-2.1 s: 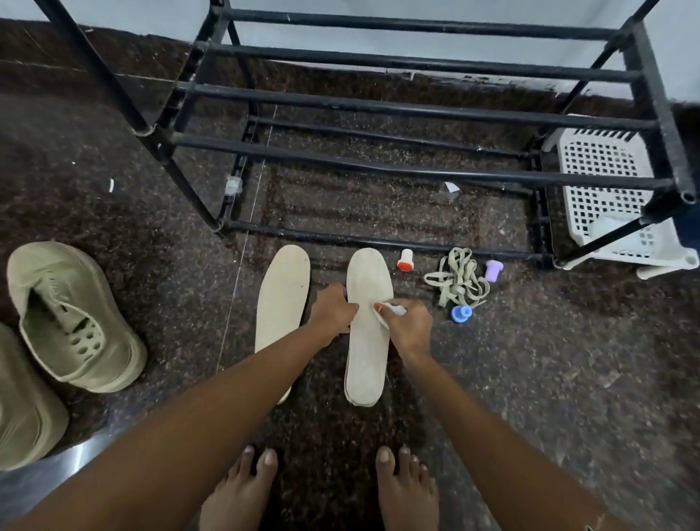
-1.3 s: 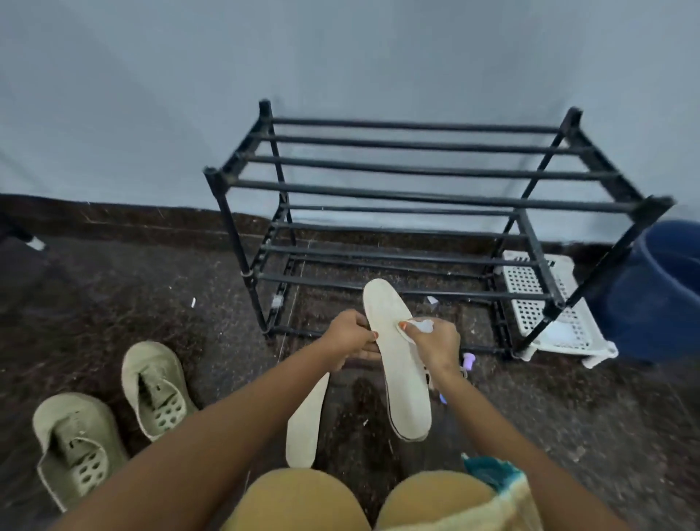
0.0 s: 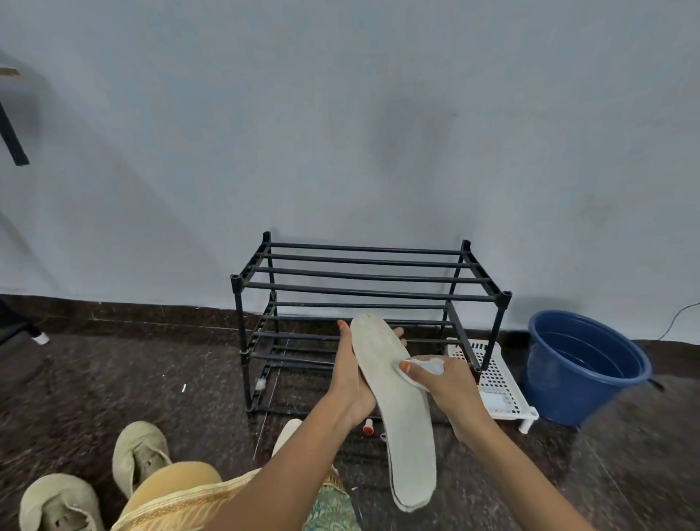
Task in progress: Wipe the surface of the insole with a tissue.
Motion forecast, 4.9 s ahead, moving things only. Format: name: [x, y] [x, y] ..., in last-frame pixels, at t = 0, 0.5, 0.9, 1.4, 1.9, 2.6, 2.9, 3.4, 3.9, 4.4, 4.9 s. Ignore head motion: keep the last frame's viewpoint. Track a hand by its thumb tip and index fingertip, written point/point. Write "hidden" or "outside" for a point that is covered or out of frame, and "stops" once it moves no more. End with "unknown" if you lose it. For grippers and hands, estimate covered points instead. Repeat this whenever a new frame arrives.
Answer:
cream shoe insole: [401, 405] [403, 412] [405, 420] [403, 418] [402, 423] stops
small white tissue: [427, 367] [408, 339] [392, 330] [397, 328] [383, 337] [385, 334] [383, 334] [380, 331] [382, 337] [385, 355] [382, 351]
left hand: [344, 322]/[395, 333] [341, 316]/[386, 317] [361, 323]/[402, 332] [366, 319]/[398, 320] [363, 322]/[394, 319] [371, 321]/[403, 327] [372, 322]/[404, 328] [369, 326]/[390, 333] [372, 324]/[396, 330] [363, 325]/[390, 317] [365, 322]/[395, 315]
right hand: [400, 359]/[404, 361] [388, 332]/[389, 329] [385, 325]/[382, 313] [385, 319]/[382, 311] [375, 332]/[364, 326] [377, 331]/[366, 323] [375, 333]/[365, 324] [374, 327]/[363, 321] [379, 344]/[362, 338] [376, 353]/[362, 344] [369, 346]/[356, 337]

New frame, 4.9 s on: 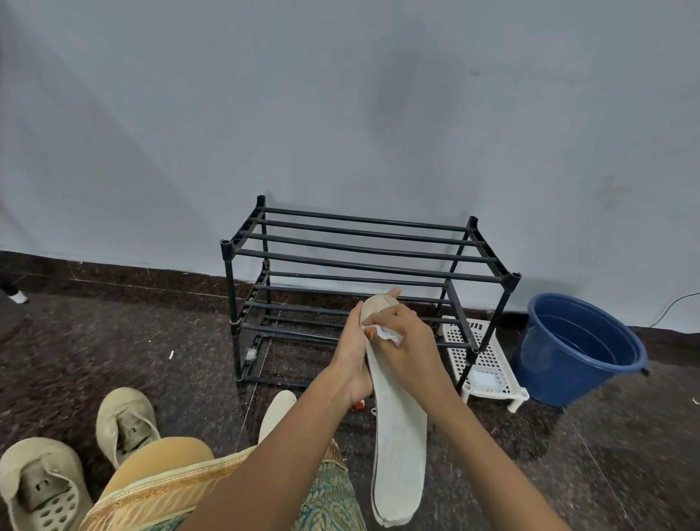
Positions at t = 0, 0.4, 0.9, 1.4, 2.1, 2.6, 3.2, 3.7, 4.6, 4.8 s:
small white tissue: [386, 333] [387, 331] [385, 358] [385, 333] [382, 320] [387, 341] [389, 350] [396, 320] [398, 331] [396, 342]
left hand: [368, 299]/[401, 293] [373, 300]/[404, 295] [353, 295]/[392, 291] [358, 297]/[398, 294] [365, 296]/[403, 298] [355, 296]/[394, 292] [354, 296]/[393, 292] [361, 298]/[397, 294] [357, 299]/[394, 293] [352, 299]/[391, 295]
right hand: [372, 327]/[358, 316] [376, 324]/[364, 315] [365, 354]/[355, 354] [372, 328]/[359, 317] [375, 319]/[363, 304] [376, 337]/[365, 325] [378, 345]/[366, 335] [389, 319]/[382, 305] [393, 330]/[384, 316] [388, 340]/[380, 327]

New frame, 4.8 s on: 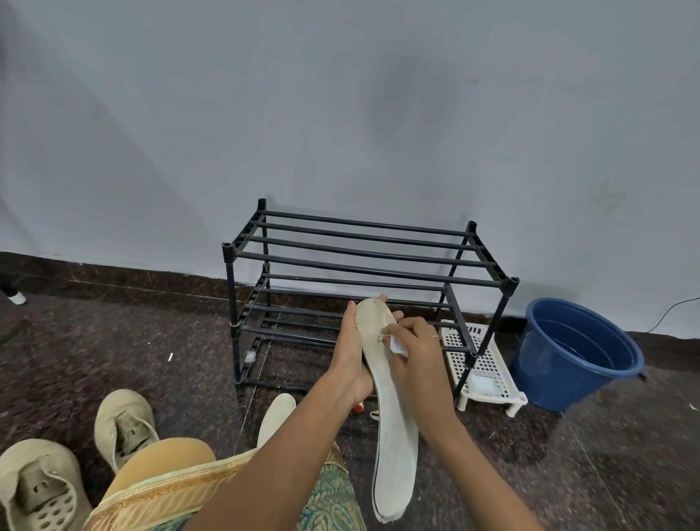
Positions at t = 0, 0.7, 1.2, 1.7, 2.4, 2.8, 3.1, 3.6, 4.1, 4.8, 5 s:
small white tissue: [396, 345] [403, 332] [404, 318] [401, 316] [384, 325] [390, 318] [385, 337] [388, 328] [388, 333] [387, 364] [386, 360]
left hand: [353, 302]/[391, 298] [360, 300]/[397, 301] [372, 301]/[409, 317] [375, 302]/[409, 319] [366, 301]/[399, 302] [367, 301]/[398, 295] [362, 299]/[396, 294] [367, 301]/[400, 297] [366, 299]/[402, 296] [358, 297]/[390, 293] [358, 299]/[390, 296]
right hand: [388, 343]/[381, 330] [399, 333]/[390, 315] [399, 315]/[392, 300] [390, 309]/[384, 297] [374, 322]/[363, 307] [381, 316]/[373, 300] [373, 331]/[361, 320] [377, 323]/[362, 313] [375, 331]/[363, 318] [372, 358]/[358, 352] [372, 358]/[358, 347]

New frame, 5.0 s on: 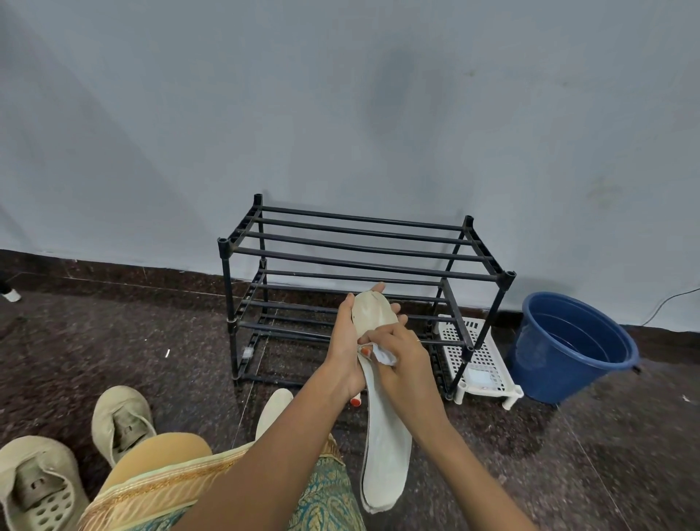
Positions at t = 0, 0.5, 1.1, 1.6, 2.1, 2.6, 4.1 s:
small white tissue: [383, 354] [385, 363] [386, 364] [389, 367] [385, 336] [385, 334] [399, 342]
right hand: [369, 352]/[354, 342] [373, 360]/[358, 351] [374, 360]/[360, 351] [374, 362]/[364, 355] [374, 330]/[364, 321] [374, 330]/[363, 316] [390, 343]/[382, 333]

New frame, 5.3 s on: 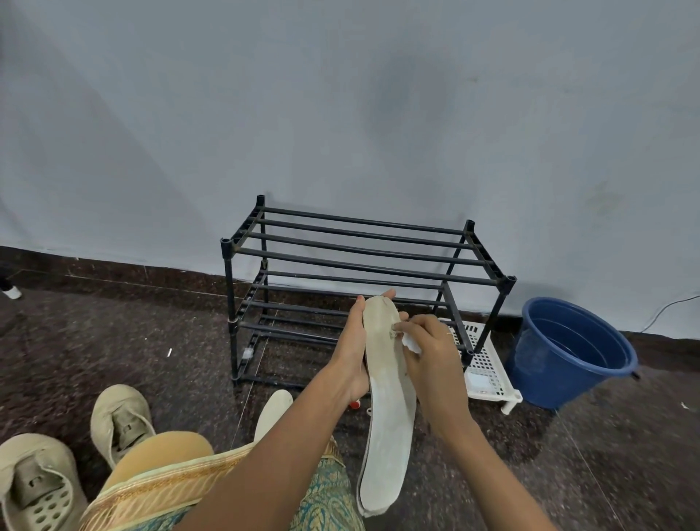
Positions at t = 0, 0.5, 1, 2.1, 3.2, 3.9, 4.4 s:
cream shoe insole: [392, 403] [392, 403] [392, 399] [383, 372] [381, 371] [378, 373] [372, 376]
small white tissue: [410, 343] [416, 360] [421, 359] [408, 336] [407, 340] [396, 338] [378, 344]
left hand: [361, 296]/[397, 294] [359, 297]/[393, 296] [357, 295]/[391, 293] [346, 286]/[401, 300] [346, 286]/[399, 300] [346, 288]/[406, 305] [345, 287]/[398, 301]
right hand: [402, 346]/[395, 331] [406, 361]/[398, 347] [407, 355]/[395, 344] [397, 335]/[390, 324] [395, 334]/[386, 323] [383, 331]/[374, 321] [366, 338]/[354, 328]

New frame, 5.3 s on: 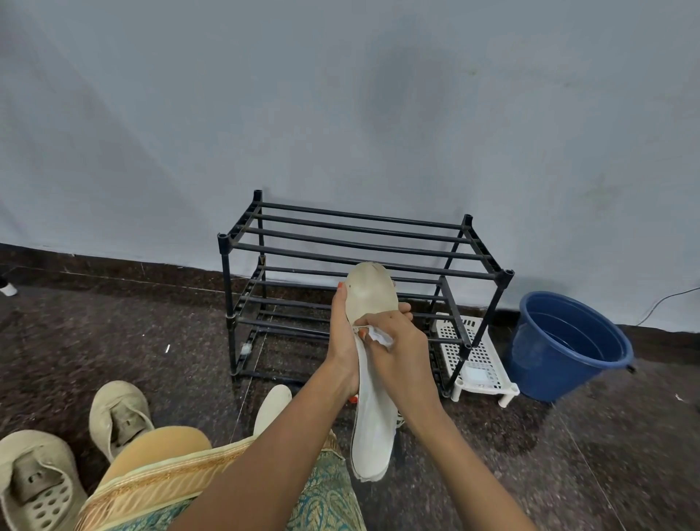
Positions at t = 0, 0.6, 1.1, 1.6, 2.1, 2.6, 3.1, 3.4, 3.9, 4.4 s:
small white tissue: [378, 335] [380, 334] [381, 345] [379, 354] [380, 360] [380, 359] [384, 353] [389, 355] [380, 365] [380, 360]
right hand: [368, 334]/[351, 322] [372, 335]/[351, 322] [373, 346]/[351, 336] [367, 352]/[348, 346] [372, 359]/[351, 352] [370, 358]/[351, 350] [372, 351]/[357, 345] [379, 354]/[364, 346] [365, 359]/[350, 355] [369, 359]/[353, 349]

